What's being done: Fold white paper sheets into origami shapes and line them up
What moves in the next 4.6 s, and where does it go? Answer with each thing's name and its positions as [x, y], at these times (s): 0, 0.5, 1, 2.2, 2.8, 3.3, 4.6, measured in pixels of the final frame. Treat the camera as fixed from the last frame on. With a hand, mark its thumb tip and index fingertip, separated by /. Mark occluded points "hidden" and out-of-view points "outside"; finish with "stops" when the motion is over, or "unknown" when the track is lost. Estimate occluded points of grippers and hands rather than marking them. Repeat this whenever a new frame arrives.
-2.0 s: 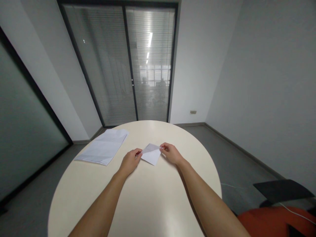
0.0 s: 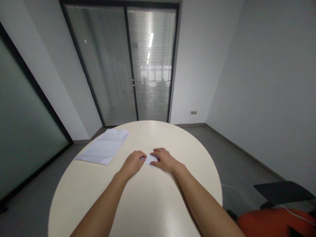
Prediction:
folded white paper boat: [149, 159] [148, 158] [150, 156] [151, 155] [151, 156] [151, 156] [150, 149]
left hand: [144, 159]/[146, 159] [142, 156]/[146, 155] [148, 161]/[151, 153] [147, 160]/[149, 153] [146, 160]/[149, 155] [148, 160]/[149, 151] [146, 154]/[147, 154]
right hand: [151, 164]/[150, 155] [152, 159]/[150, 153] [150, 159]/[150, 151] [152, 159]/[153, 152] [151, 160]/[155, 153] [155, 154]/[155, 154] [153, 157]/[152, 147]

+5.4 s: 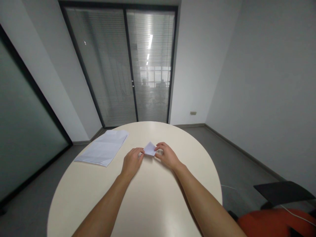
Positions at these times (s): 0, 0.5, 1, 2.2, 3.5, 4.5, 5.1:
folded white paper boat: [150, 149] [150, 153] [150, 153] [150, 158] [147, 157] [148, 156] [148, 155]
left hand: [142, 154]/[144, 153] [141, 154]/[144, 150] [146, 155]/[148, 154] [144, 161]/[148, 160] [145, 159]/[147, 152] stops
right hand: [155, 154]/[154, 151] [153, 157]/[151, 148] [152, 155]/[150, 152] [153, 165]/[149, 161] [148, 162]/[147, 153] [150, 161]/[148, 157] [149, 159]/[148, 150]

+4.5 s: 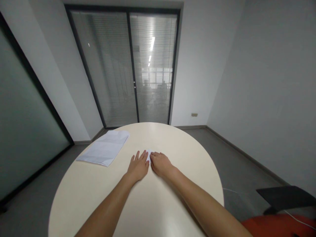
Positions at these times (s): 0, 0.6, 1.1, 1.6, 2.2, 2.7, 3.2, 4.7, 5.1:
folded white paper boat: [149, 157] [149, 156] [148, 157] [149, 157] [148, 158] [149, 155] [149, 155] [150, 150] [149, 152]
left hand: [148, 162]/[149, 153] [147, 160]/[148, 153] [147, 157]/[147, 153] [147, 159]/[146, 154] [145, 156]/[145, 153] [147, 152]/[148, 152] [144, 150]/[145, 150] [139, 147]/[138, 147] [141, 151]/[140, 145]
right hand: [152, 162]/[149, 158] [150, 160]/[149, 151] [150, 164]/[148, 152] [150, 164]/[148, 152] [150, 164]/[149, 149] [153, 151]/[151, 151] [155, 150]/[154, 150] [152, 158]/[154, 143] [154, 156]/[153, 152]

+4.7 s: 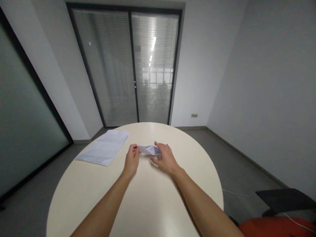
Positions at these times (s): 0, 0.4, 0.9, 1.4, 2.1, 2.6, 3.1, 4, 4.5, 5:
folded white paper boat: [150, 150] [149, 152] [149, 155] [149, 156] [149, 160] [148, 160] [145, 155] [179, 137] [187, 134] [184, 137]
white paper sheet: [104, 147] [104, 147] [104, 147] [104, 147] [104, 147] [104, 147] [104, 147] [104, 147] [113, 144] [114, 145]
left hand: [139, 148]/[139, 147] [141, 152]/[140, 145] [148, 156]/[150, 154] [147, 156]/[148, 157] [146, 163]/[150, 156] [147, 163]/[148, 155] [142, 158]/[140, 149] [124, 153]/[122, 148] [122, 151]/[122, 151] [125, 147]/[125, 145]
right hand: [152, 159]/[154, 143] [154, 157]/[153, 153] [152, 157]/[152, 156] [153, 157]/[151, 156] [152, 165]/[149, 155] [150, 169]/[150, 157] [154, 161]/[152, 157] [181, 143]/[182, 143] [187, 140]/[189, 139] [174, 138]/[177, 132]

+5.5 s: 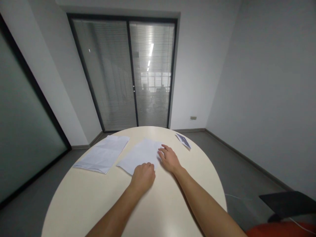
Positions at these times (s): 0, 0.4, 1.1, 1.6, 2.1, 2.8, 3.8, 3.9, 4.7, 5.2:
white paper sheet: [142, 157] [147, 174] [156, 176] [152, 172] [150, 169] [148, 165] [148, 166] [148, 167] [148, 169] [148, 163]
left hand: [153, 171]/[153, 172] [151, 171]/[150, 162] [154, 175]/[152, 164] [149, 171]/[144, 160] [145, 167]/[137, 159] [144, 166]/[136, 158] [144, 168]/[141, 156] [144, 168]/[142, 155] [139, 159]/[141, 159] [137, 156]/[139, 154]
right hand: [159, 151]/[158, 148] [155, 165]/[153, 157] [159, 159]/[160, 153] [157, 161]/[159, 154] [153, 163]/[156, 154] [151, 165]/[158, 154] [153, 167]/[154, 157] [153, 167]/[153, 158] [156, 167]/[152, 161] [162, 157]/[155, 154]

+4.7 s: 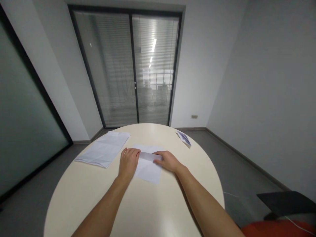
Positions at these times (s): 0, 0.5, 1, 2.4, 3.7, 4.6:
white paper sheet: [148, 162] [147, 156] [149, 150] [152, 161] [151, 162] [149, 159]
left hand: [139, 153]/[141, 153] [137, 150]/[139, 148] [136, 150]/[139, 147] [143, 162]/[142, 153] [143, 162]/[142, 154] [147, 163]/[146, 155]
right hand: [155, 161]/[152, 155] [161, 151]/[155, 148] [166, 148]/[158, 144] [165, 155]/[157, 153] [156, 158]/[157, 150] [151, 161]/[153, 151]

